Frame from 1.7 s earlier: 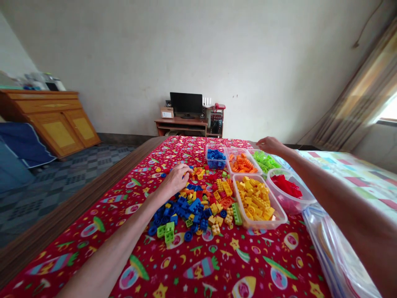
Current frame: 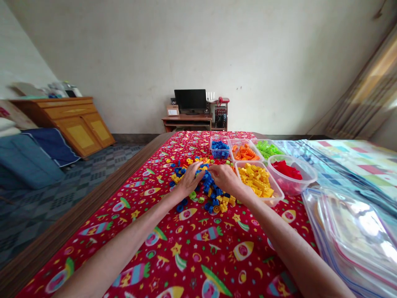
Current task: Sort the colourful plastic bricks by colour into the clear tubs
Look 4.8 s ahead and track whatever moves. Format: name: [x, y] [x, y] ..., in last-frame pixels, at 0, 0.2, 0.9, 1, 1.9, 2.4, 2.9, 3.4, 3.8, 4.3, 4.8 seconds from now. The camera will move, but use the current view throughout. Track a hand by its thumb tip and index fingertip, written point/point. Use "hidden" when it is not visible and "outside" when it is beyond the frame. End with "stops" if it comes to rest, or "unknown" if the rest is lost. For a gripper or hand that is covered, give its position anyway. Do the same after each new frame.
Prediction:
handful of blue bricks: hidden hidden hidden hidden [217, 174] [209, 187] [210, 181] [206, 189] [205, 188] [210, 178] [211, 174]
handful of blue bricks: hidden hidden hidden hidden [189, 179] [194, 182] [185, 177] [190, 188] [189, 186] [185, 176] [191, 178]
left hand: [203, 173]/[203, 163] [191, 175]/[194, 170] [196, 180]/[200, 173] [195, 181]/[202, 176] [194, 179]/[198, 178] [197, 186]/[199, 181] [192, 178]/[190, 179] [194, 194]/[196, 185] [191, 191]/[196, 184] [192, 181]/[193, 177] [201, 181]/[201, 178]
right hand: [212, 172]/[207, 174] [213, 174]/[207, 173] [211, 173]/[208, 174] [214, 172]/[210, 172] [216, 176]/[212, 176] [214, 191]/[208, 188] [216, 184]/[207, 182] [206, 195]/[202, 185] [207, 191]/[202, 186] [206, 181]/[204, 176] [206, 173]/[205, 173]

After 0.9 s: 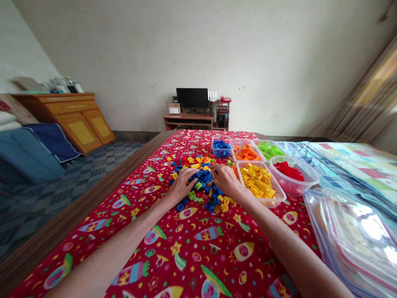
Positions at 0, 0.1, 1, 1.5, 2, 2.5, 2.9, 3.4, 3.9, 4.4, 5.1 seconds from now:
handful of blue bricks: hidden hidden [219, 173] [210, 186] [211, 180] [207, 188] [207, 187] [211, 177] [212, 173] [215, 170] [211, 175]
handful of blue bricks: hidden hidden [190, 177] [195, 181] [186, 176] [191, 186] [190, 185] [186, 175] [192, 176] [196, 182] [190, 175]
left hand: [197, 179]/[201, 172] [196, 180]/[203, 175] [195, 178]/[199, 176] [198, 185]/[200, 179] [193, 177]/[191, 177] [195, 193]/[197, 184] [192, 190]/[197, 183] [194, 180]/[194, 175] [203, 180]/[202, 177] [204, 184]/[201, 183] [197, 177]/[197, 175]
right hand: [213, 172]/[210, 173] [216, 171]/[211, 171] [218, 176]/[213, 175] [215, 190]/[209, 188] [217, 183]/[208, 181] [207, 194]/[203, 184] [208, 190]/[203, 185] [207, 180]/[205, 175] [208, 172]/[206, 172] [208, 169]/[208, 166] [206, 176]/[205, 173]

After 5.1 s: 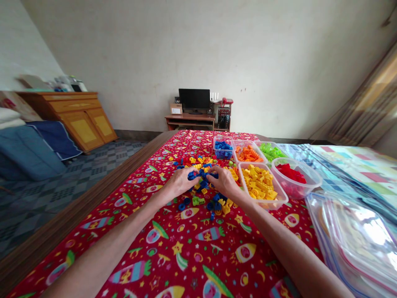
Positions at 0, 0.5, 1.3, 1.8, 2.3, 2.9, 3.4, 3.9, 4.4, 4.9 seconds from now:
handful of blue bricks: [213, 175] [213, 177] [211, 182] [207, 176] [208, 174] [209, 174] [216, 170] [223, 132] hidden hidden
left hand: [200, 177]/[199, 175] [200, 166]/[204, 169] [198, 168]/[202, 168] [203, 174]/[204, 172] [201, 170]/[202, 171] [193, 164]/[202, 163] [193, 168]/[194, 160] [194, 178]/[200, 174] stops
right hand: [208, 177]/[207, 173] [216, 165]/[209, 169] [204, 177]/[207, 174] [200, 180]/[200, 175] [205, 178]/[205, 172] [203, 173]/[202, 173] [210, 175]/[206, 173] [220, 137]/[221, 136] [220, 141]/[217, 144] [205, 218]/[198, 202]

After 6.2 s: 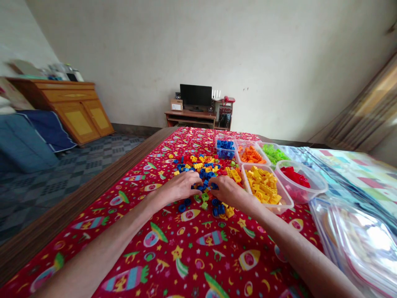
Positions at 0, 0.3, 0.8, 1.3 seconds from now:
small bunch of blue bricks: [214, 186] [213, 191] [213, 176] [213, 179]
small bunch of blue bricks: [197, 187] [198, 184] [192, 175] hidden
left hand: [202, 192]/[202, 188] [202, 187]/[198, 186] [200, 178]/[200, 176] [209, 175]/[206, 177]
right hand: [213, 189]/[210, 187] [216, 192]/[211, 192] [212, 181]/[207, 180] [202, 182]/[203, 178]

